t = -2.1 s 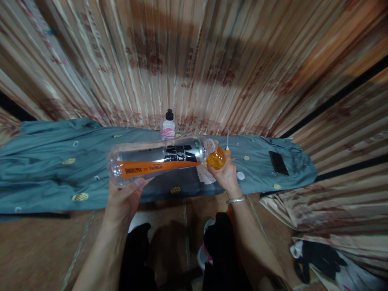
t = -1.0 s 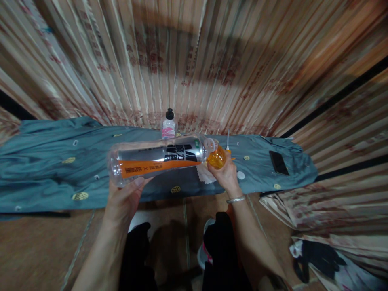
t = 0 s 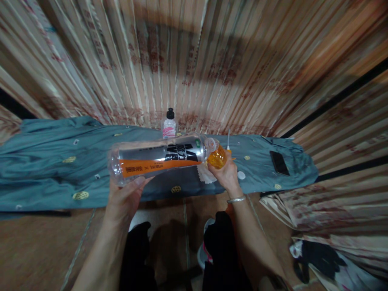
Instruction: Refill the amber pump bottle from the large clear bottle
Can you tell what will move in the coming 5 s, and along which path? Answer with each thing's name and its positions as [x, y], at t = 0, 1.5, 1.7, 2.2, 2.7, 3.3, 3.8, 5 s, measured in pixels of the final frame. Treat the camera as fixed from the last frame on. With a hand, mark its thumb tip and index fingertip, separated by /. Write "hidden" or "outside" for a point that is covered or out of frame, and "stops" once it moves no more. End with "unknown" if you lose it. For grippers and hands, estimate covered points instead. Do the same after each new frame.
left hand: [146, 173]/[127, 148] [146, 174]/[131, 152] [146, 174]/[135, 156] [146, 175]/[134, 155] [147, 174]/[134, 155] [146, 174]/[131, 152] [146, 174]/[133, 153] [146, 174]/[137, 157]

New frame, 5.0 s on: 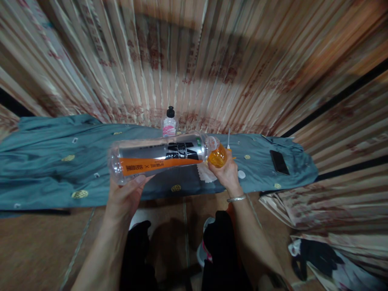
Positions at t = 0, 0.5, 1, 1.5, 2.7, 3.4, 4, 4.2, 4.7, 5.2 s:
large clear bottle with orange and silver label: [159, 155] [160, 155] [159, 155] [160, 155] [160, 154] [160, 155] [160, 154] [161, 154] [168, 153] [177, 150]
left hand: [146, 172]/[136, 155] [146, 174]/[136, 157] [145, 173]/[137, 159] [146, 174]/[137, 162] [146, 173]/[137, 157] [147, 172]/[137, 157] [147, 172]/[135, 153] [148, 172]/[135, 149] [155, 169]/[142, 149] [161, 167]/[143, 142]
right hand: [209, 162]/[219, 149] [209, 162]/[219, 149] [209, 162]/[219, 149] [209, 162]/[219, 149] [209, 162]/[219, 149] [209, 163]/[219, 149] [209, 162]/[219, 149] [209, 162]/[219, 149] [212, 163]/[222, 148] [218, 162]/[224, 148]

